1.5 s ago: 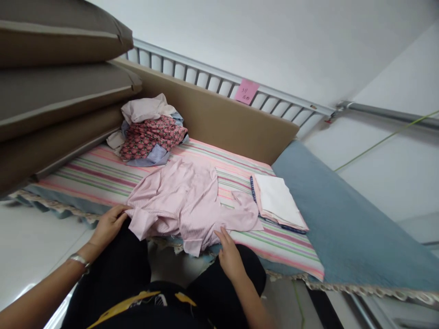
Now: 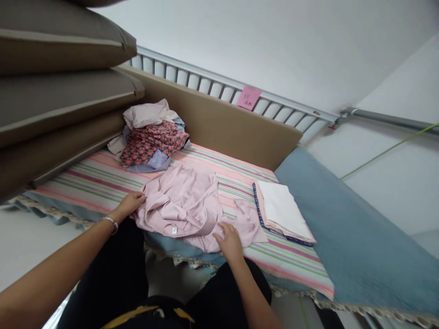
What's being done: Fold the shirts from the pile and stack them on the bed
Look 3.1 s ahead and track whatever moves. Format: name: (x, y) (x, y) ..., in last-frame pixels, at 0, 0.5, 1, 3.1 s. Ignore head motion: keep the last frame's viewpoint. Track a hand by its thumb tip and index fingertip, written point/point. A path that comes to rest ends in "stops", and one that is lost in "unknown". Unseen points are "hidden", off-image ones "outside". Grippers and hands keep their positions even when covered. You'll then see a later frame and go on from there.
left hand: (148, 198)/(146, 203) (183, 210)/(182, 205) (199, 209)/(194, 211) (159, 192)/(162, 190)
right hand: (218, 233)/(218, 225) (219, 225)/(218, 227) (221, 225)/(219, 224) (218, 222)/(221, 224)

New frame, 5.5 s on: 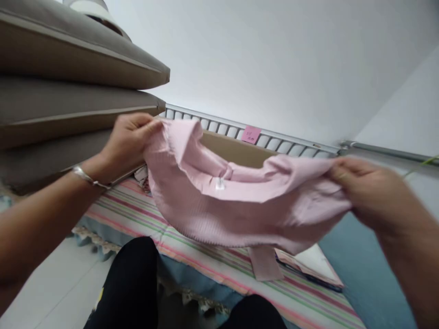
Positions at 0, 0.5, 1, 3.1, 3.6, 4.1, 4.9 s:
pale pink button-up shirt: (233, 203) (236, 229) hidden (208, 228) (206, 229) (213, 224) (210, 230)
left hand: (166, 128)/(164, 136) (176, 119)/(171, 134) unknown

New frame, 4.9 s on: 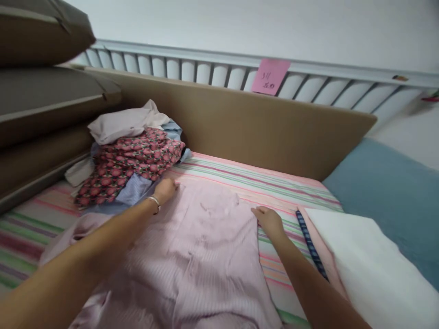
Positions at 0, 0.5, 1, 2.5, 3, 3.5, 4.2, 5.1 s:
pale pink button-up shirt: (202, 265) (208, 248) (211, 247) (224, 292) (209, 295) (205, 299) (205, 295) (214, 280)
left hand: (176, 185)/(174, 188) (179, 160)/(179, 161) (180, 172)/(181, 166) outside outside outside outside outside
right hand: (253, 209)/(256, 217) (269, 184)/(266, 188) (257, 192)/(259, 187) outside outside outside outside outside

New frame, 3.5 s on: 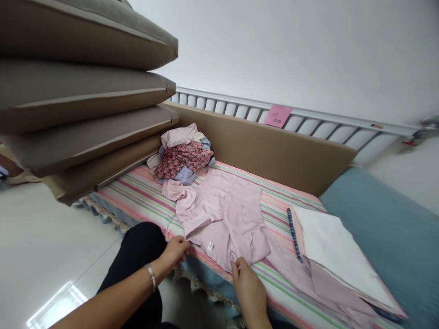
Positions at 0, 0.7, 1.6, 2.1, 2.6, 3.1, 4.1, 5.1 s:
left hand: (190, 242)/(187, 246) (188, 241)/(193, 225) (233, 285)/(241, 273) (230, 250)/(232, 255) (232, 254)/(228, 257) (232, 265)/(232, 268) (182, 208)/(180, 212) (198, 211)/(205, 209)
right hand: (236, 262)/(237, 267) (246, 261)/(247, 251) (248, 258)/(242, 252) (295, 257)/(289, 254) (287, 253)/(284, 247) (270, 264)/(261, 257) (189, 247)/(192, 233) (213, 237)/(209, 230)

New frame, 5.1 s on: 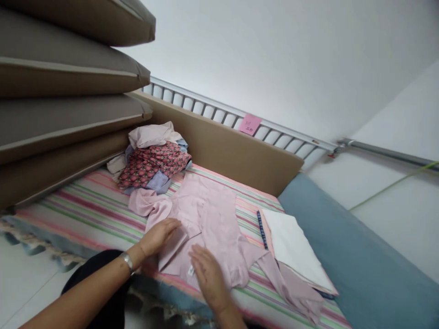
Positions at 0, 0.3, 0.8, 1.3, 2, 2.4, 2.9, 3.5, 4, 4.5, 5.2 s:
pale pink button-up shirt: (206, 230) (204, 232) (203, 223) (200, 215) (200, 226) (184, 222) (184, 213) (195, 211) (201, 222) (200, 226) (218, 236)
left hand: (176, 229)/(184, 225) (184, 219)/(188, 213) (187, 223)/(191, 213) (189, 227)/(195, 214) (180, 200)/(184, 198) (144, 192)/(140, 188) (148, 196)/(148, 199) (197, 196)/(205, 198) (222, 231)/(227, 228) (206, 246)/(211, 250) (176, 246)/(181, 245)
right hand: (194, 260)/(188, 251) (224, 244)/(226, 234) (225, 210)/(228, 207) (214, 196)/(217, 192) (186, 179)/(190, 178) (183, 181)/(187, 179) (184, 178)/(188, 178) (201, 176)/(202, 178) (208, 181)/(208, 183) (202, 204)/(200, 204) (236, 193)/(234, 191)

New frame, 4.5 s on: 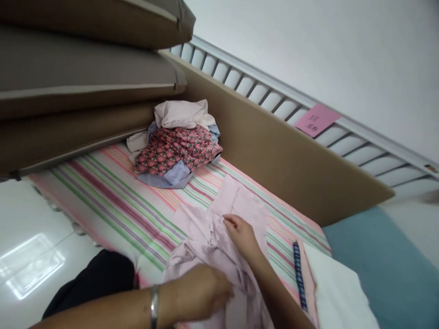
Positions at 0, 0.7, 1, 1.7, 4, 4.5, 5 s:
pale pink button-up shirt: (219, 251) (244, 281) (236, 272) (232, 266) (250, 290) (231, 241) (247, 261)
left hand: (226, 294)/(231, 301) (182, 270)/(189, 269) (186, 280)/(193, 284) (210, 238)/(216, 236) (214, 236)/(221, 228) (233, 201)/(234, 192) (242, 204)/(243, 193)
right hand: (226, 217)/(222, 215) (288, 226)/(283, 220) (302, 267)/(301, 266) (296, 273)/(286, 260) (425, 270)/(403, 247) unknown

